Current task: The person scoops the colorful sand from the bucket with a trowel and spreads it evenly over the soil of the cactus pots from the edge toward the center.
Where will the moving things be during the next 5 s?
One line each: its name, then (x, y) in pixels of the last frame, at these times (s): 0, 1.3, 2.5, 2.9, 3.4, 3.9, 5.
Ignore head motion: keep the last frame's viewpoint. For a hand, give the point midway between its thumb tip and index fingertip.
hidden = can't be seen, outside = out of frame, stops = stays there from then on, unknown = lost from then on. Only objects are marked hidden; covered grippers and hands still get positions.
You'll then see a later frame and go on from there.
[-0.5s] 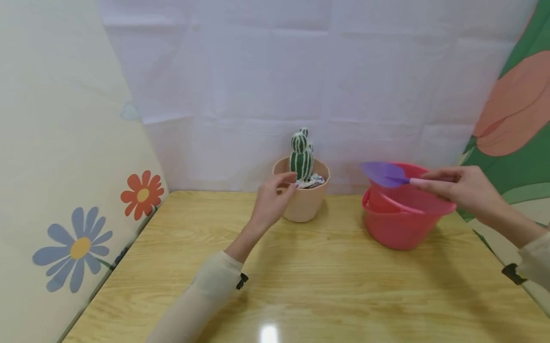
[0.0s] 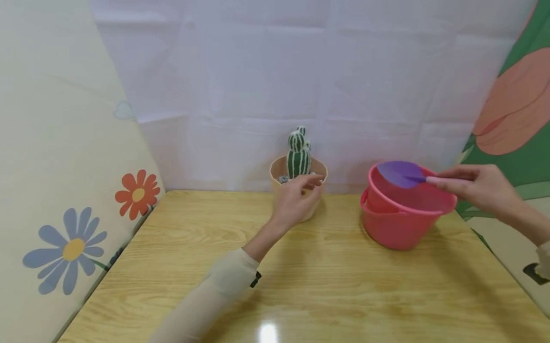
purple trowel with pink handle: (411, 176) (412, 178) (405, 191) (406, 192) (405, 195) stops
left hand: (303, 183) (348, 185) (356, 185) stops
right hand: (413, 180) (410, 181) (396, 186) (397, 186) (397, 191) stops

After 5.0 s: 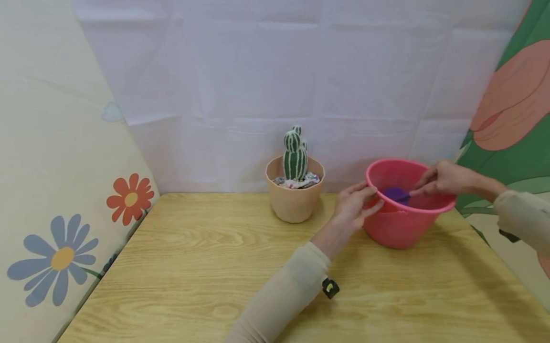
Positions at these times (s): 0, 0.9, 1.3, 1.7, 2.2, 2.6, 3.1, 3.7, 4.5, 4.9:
purple trowel with pink handle: (402, 195) (403, 197) (408, 197) (412, 197) (414, 197) (411, 194) (410, 188) (415, 188) (408, 181) (393, 178)
left hand: (355, 183) (354, 184) (354, 183) (354, 183) (354, 183) (355, 183) (355, 183) (354, 182) (342, 187) (322, 188)
right hand: (397, 191) (399, 192) (404, 190) (411, 189) (415, 189) (413, 188) (413, 184) (420, 187) (415, 181) (399, 176)

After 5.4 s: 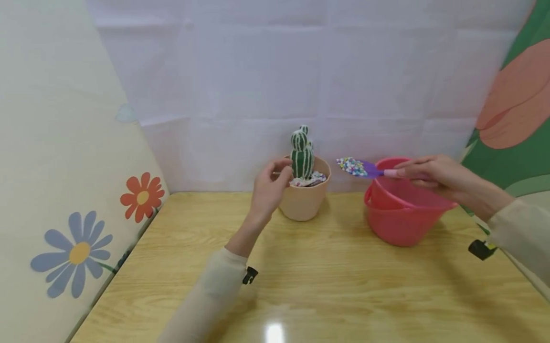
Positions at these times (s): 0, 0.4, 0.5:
purple trowel with pink handle: (370, 171) (341, 170) (335, 171)
left hand: (275, 165) (258, 168) (259, 170)
right hand: (374, 169) (341, 170) (334, 171)

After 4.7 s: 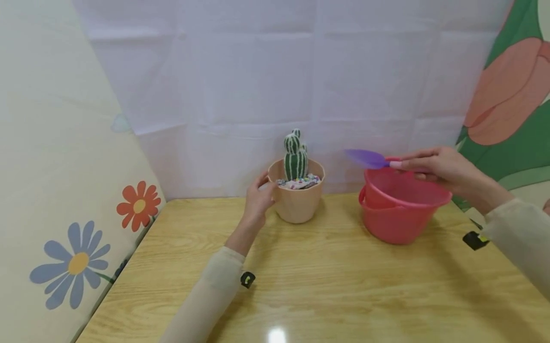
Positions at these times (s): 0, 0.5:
purple trowel with pink handle: (375, 161) (399, 172)
right hand: (376, 162) (401, 168)

